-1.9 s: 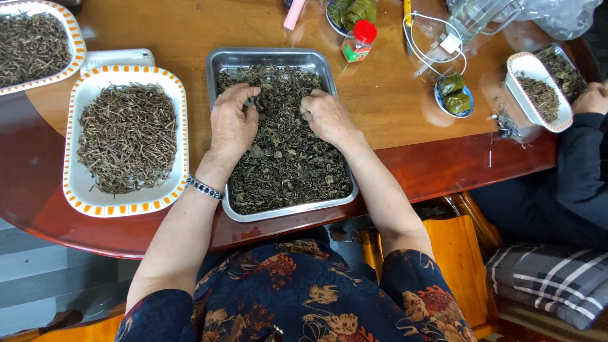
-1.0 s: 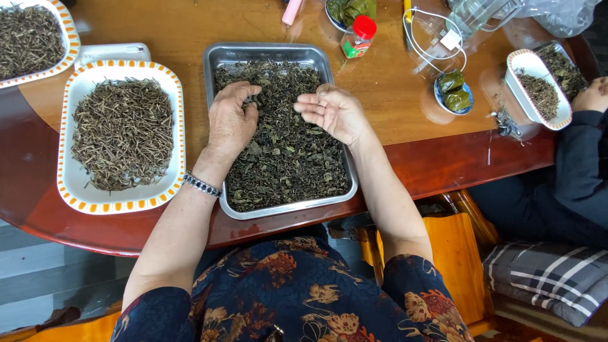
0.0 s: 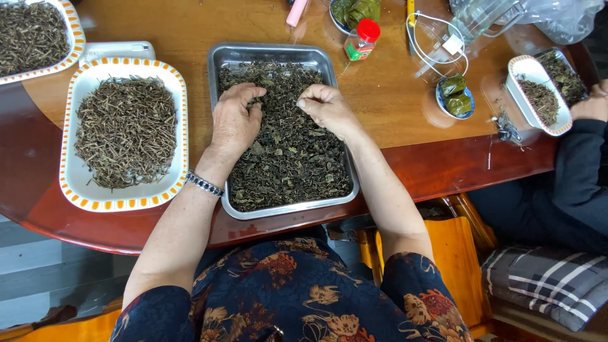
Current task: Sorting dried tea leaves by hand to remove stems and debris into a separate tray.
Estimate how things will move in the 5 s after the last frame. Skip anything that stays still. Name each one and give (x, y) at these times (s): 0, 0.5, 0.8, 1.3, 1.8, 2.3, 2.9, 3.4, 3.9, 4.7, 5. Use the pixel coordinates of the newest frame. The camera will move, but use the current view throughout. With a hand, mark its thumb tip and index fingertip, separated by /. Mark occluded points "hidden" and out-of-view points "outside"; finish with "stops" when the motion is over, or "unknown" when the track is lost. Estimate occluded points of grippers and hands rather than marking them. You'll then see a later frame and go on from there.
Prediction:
right hand: (303, 103)/(301, 104) (318, 101)/(321, 93) (289, 102)/(289, 100) (290, 89)/(296, 96) (287, 105)/(283, 100) (287, 104)/(285, 101) (301, 119)/(297, 115) (327, 123)/(329, 121) (304, 104)/(305, 109) (302, 103)/(301, 112) (310, 99)/(313, 105)

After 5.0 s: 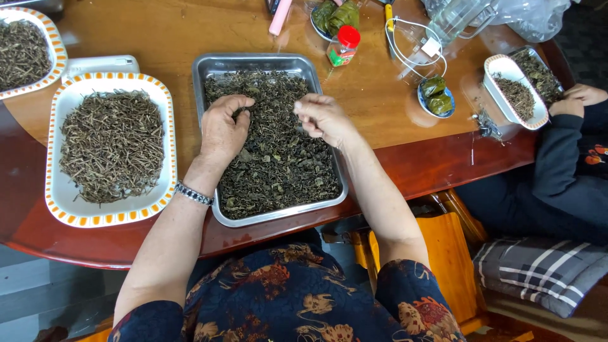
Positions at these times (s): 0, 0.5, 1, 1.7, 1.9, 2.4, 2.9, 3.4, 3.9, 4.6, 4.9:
right hand: (294, 104)/(298, 110) (271, 123)/(269, 119) (294, 105)/(295, 104) (291, 107)/(290, 106) (293, 106)/(292, 107) (294, 104)/(291, 100) (288, 116)/(283, 114) (295, 100)/(294, 103) (304, 103)/(303, 98) (270, 116)/(267, 110) (281, 115)/(279, 110)

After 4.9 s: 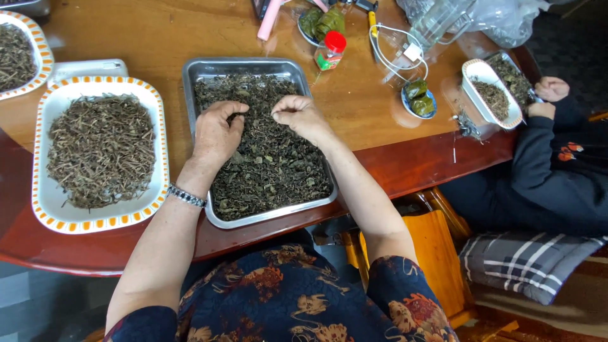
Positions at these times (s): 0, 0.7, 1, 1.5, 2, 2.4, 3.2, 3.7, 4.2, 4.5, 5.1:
metal tray of dried tea leaves: (257, 142) (257, 142) (257, 142) (257, 142) (257, 142) (257, 142) (264, 156) stops
small bunch of tea stems: hidden hidden hidden hidden hidden (228, 102) (219, 114) (225, 118) stops
left hand: (241, 118)/(248, 109) (241, 116)/(248, 109) (242, 114)/(250, 107) (239, 103)/(241, 90) (245, 88)/(253, 97) (208, 82)/(227, 76) (202, 89)/(217, 83) (211, 94)/(227, 90) stops
right hand: (274, 117)/(272, 113) (292, 108)/(295, 113) (296, 106)/(293, 115) (287, 100)/(294, 104) (249, 104)/(247, 94) (269, 106)/(272, 82) (312, 145)/(317, 136) (290, 127)/(285, 126) (288, 118)/(286, 117) (289, 115)/(293, 118) (284, 112)/(281, 109)

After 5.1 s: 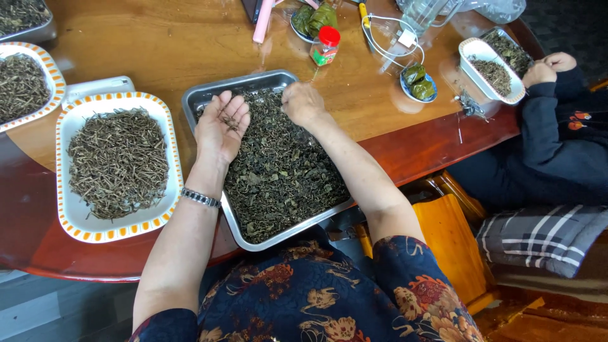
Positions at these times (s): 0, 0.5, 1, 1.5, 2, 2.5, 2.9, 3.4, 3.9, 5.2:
left hand: (216, 98)/(230, 94) (216, 97)/(231, 94) (236, 100)/(240, 95) (264, 108)/(262, 101) (213, 100)/(220, 101) (212, 95)/(223, 97) (213, 93)/(225, 97) (216, 92)/(227, 96) (221, 93)/(233, 98) (211, 96)/(237, 99)
right hand: (284, 110)/(280, 107) (285, 109)/(284, 111) (279, 113)/(281, 113) (267, 111)/(269, 115) (264, 110)/(264, 103) (282, 90)/(287, 94) (306, 124)/(306, 125) (301, 126)/(301, 122) (276, 108)/(272, 103) (290, 120)/(278, 128)

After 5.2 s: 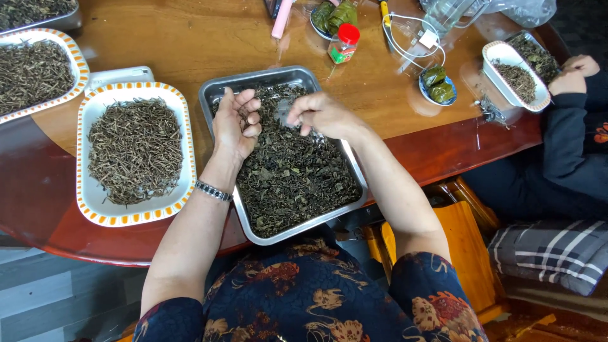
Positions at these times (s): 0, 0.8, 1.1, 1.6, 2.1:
left hand: (227, 90)/(252, 94) (172, 97)/(188, 91) (126, 112)/(121, 94) (224, 117)/(210, 94) (224, 210)/(210, 199)
right hand: (304, 116)/(291, 124) (344, 117)/(342, 114) (342, 116)/(340, 118) (348, 105)/(345, 117) (348, 102)/(347, 113)

